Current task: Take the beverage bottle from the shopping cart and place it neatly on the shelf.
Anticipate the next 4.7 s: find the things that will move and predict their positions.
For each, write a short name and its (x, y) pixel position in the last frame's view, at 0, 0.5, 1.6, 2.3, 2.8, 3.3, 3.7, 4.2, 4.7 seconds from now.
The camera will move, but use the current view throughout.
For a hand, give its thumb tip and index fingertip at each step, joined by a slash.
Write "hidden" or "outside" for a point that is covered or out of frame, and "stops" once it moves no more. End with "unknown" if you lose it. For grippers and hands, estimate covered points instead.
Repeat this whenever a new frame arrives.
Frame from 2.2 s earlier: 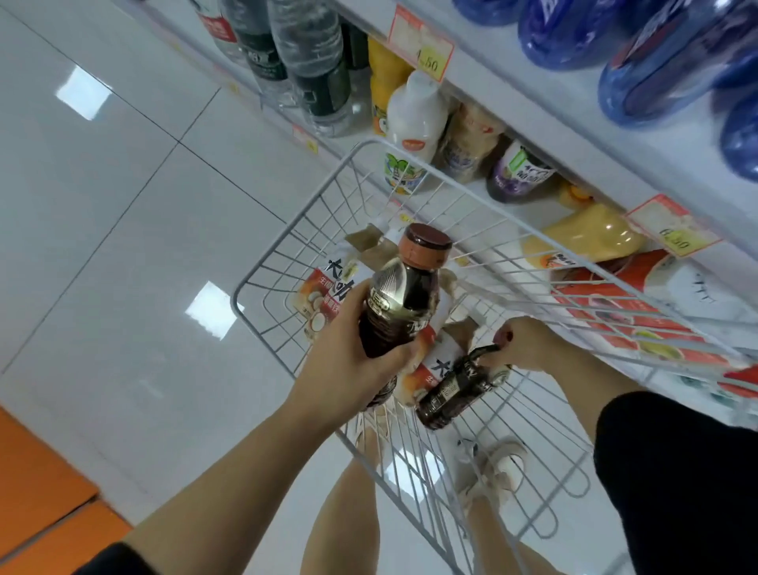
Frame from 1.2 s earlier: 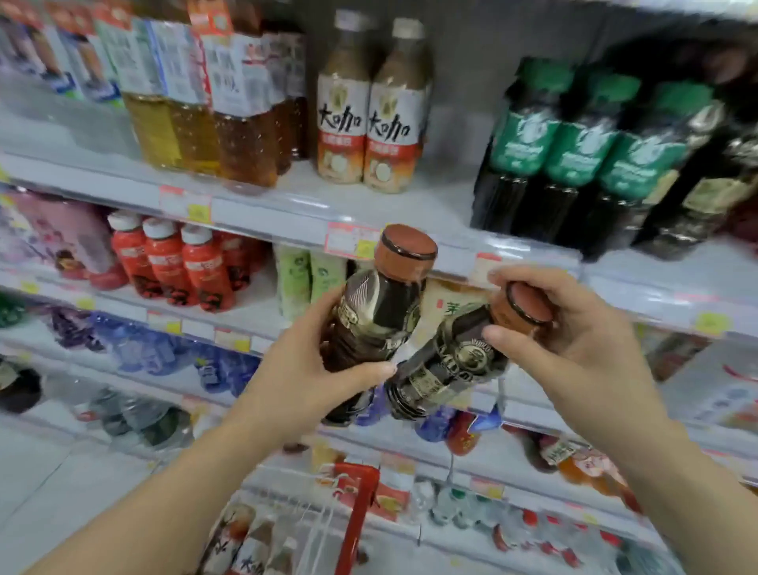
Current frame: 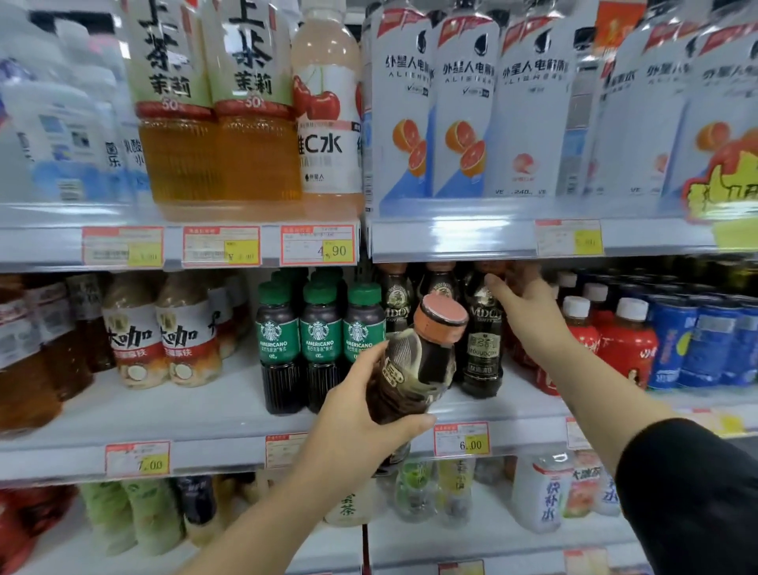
dark coffee bottle with brown cap: (412, 373) (431, 377) (528, 338) (546, 319) stops
left hand: (437, 424)/(406, 345) (460, 423)/(428, 340) (477, 419)/(486, 393) (376, 507)/(390, 482) outside outside outside outside outside
right hand: (485, 275)/(491, 255) (511, 275)/(514, 252) (511, 297)/(555, 262) (436, 470)/(429, 445) outside outside outside outside outside

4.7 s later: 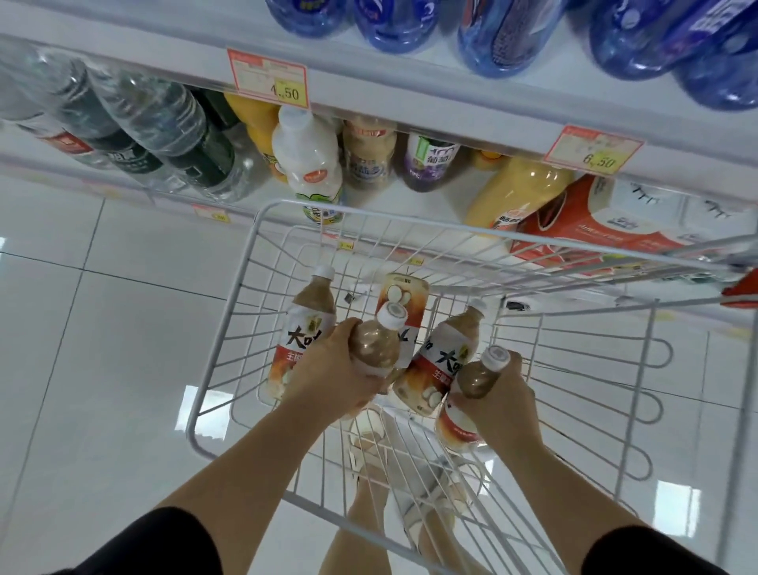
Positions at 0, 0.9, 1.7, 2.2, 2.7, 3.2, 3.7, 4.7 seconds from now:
coconut latte bottle with white cap: (403, 311) hidden hidden hidden hidden hidden hidden (430, 342)

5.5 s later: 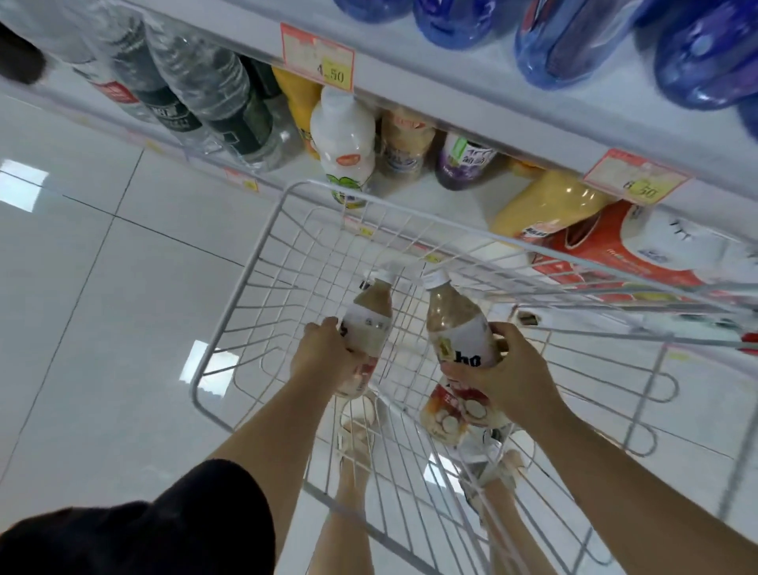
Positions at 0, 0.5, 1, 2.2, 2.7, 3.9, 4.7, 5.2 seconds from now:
coconut latte bottle with white cap: (462, 341) (476, 351) (750, 468) hidden hidden hidden hidden hidden
coconut latte bottle with white cap: (365, 332) (396, 345) (482, 373) hidden hidden hidden hidden hidden
left hand: (364, 353)/(335, 323) (403, 379)/(369, 350) (521, 445)/(455, 353) unknown
right hand: (438, 367)/(475, 329) (450, 363)/(490, 334) (651, 454)/(679, 367) unknown

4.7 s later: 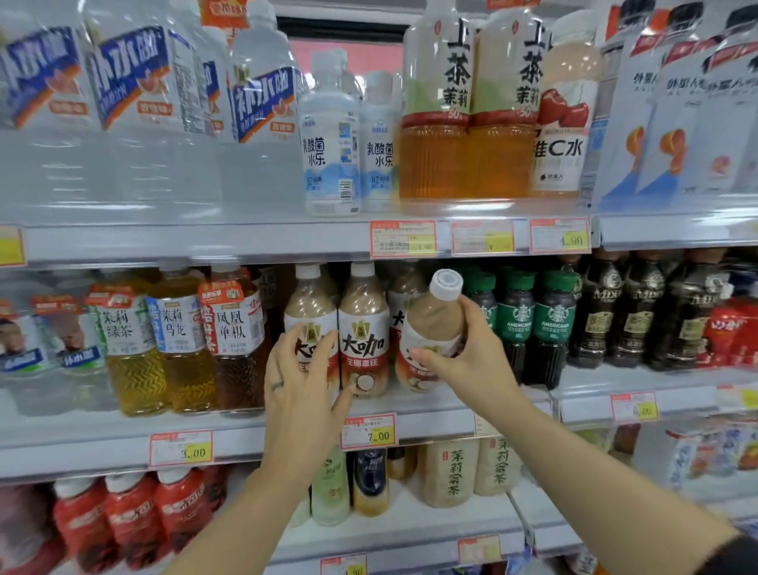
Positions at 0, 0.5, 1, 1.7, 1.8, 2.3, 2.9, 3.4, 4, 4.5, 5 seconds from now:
coconut latte bottle with white cap: outside outside outside outside outside outside outside outside (461, 381) (440, 321) (422, 329)
left hand: (350, 385)/(330, 335) (364, 366)/(338, 302) (372, 366)/(348, 305) (300, 537)/(310, 506) outside outside outside outside (460, 403)/(445, 333) (435, 336)/(424, 280) (369, 370)/(359, 311)
right hand: (408, 351)/(437, 294) (402, 359)/(451, 302) (417, 363)/(428, 313) outside/(355, 569) outside outside outside outside (432, 412)/(470, 337) (414, 345)/(452, 290) (398, 350)/(438, 295)

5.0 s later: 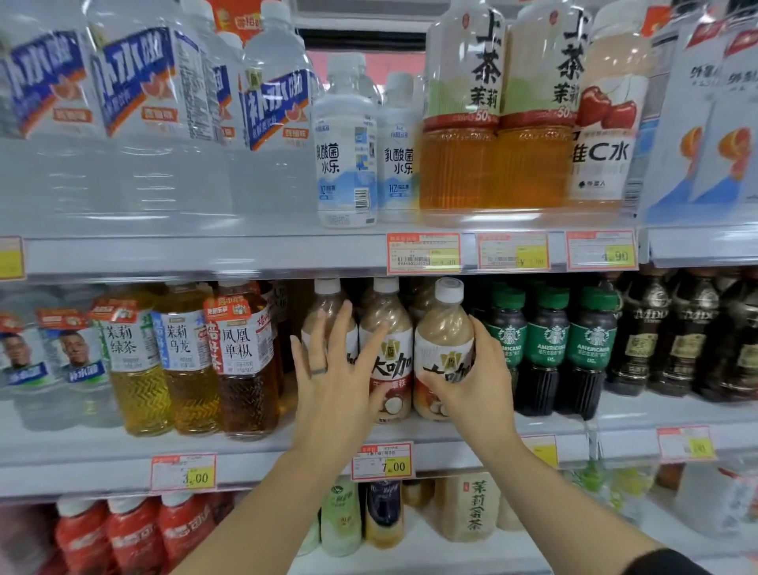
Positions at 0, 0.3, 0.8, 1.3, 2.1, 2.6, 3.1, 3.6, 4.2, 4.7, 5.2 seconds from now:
Starbucks Americano bottle with green cap: (587, 352) (587, 352) (587, 352) (587, 352) (587, 352) (587, 352) (587, 352) (587, 352) (635, 352) (632, 416) (551, 386)
left hand: (384, 394)/(375, 330) (386, 394)/(373, 331) (385, 397)/(373, 333) (403, 385)/(401, 329) (381, 392)/(393, 334) (375, 411)/(369, 340) (391, 412)/(384, 349) (534, 418)/(536, 367) (570, 402)/(561, 345) (662, 468)/(617, 394) (578, 436)/(545, 367)
right hand: (416, 373)/(461, 313) (414, 359)/(472, 308) (459, 392)/(433, 322) (439, 350)/(465, 289) (412, 332)/(432, 289) (434, 385)/(467, 324) (447, 397)/(463, 344) (588, 379)/(615, 343) (615, 377)/(650, 337) (649, 464)/(623, 391) (536, 381)/(541, 332)

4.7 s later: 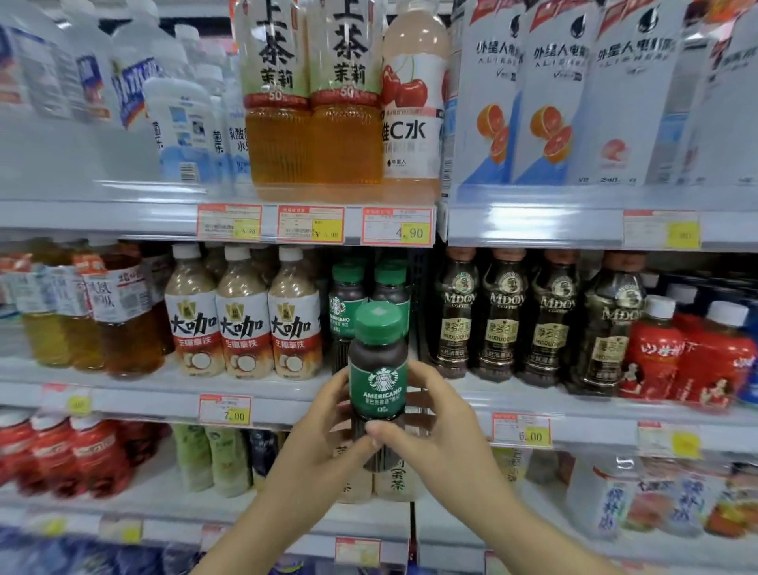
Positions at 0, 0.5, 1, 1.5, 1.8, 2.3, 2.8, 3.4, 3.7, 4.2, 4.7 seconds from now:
Starbucks Americano bottle with green cap: (379, 382) (315, 348) (312, 348) (314, 339) (359, 335) (401, 319) (391, 325) (389, 323) (390, 322) (390, 320) (389, 313)
Starbucks Americano bottle with green cap: (392, 290) (390, 322) (391, 315) (389, 309) (386, 300) (381, 283) hidden hidden hidden hidden hidden
left hand: (389, 431)/(373, 361) (324, 394)/(309, 330) (320, 391)/(305, 331) (321, 380)/(306, 321) (370, 372)/(357, 314) (348, 346)/(328, 300) (355, 347)/(338, 309) (355, 351)/(338, 307) (355, 345)/(338, 305) (354, 344)/(336, 306) (421, 348)/(429, 308)
right hand: (365, 422)/(379, 359) (380, 356)/(397, 311) (386, 346)/(400, 308) (381, 335)/(412, 303) (350, 371)/(365, 327) (388, 347)/(406, 307) (376, 341)/(398, 314) (378, 358)/(399, 311) (380, 354)/(399, 309) (381, 351)/(399, 307) (503, 337)/(506, 308)

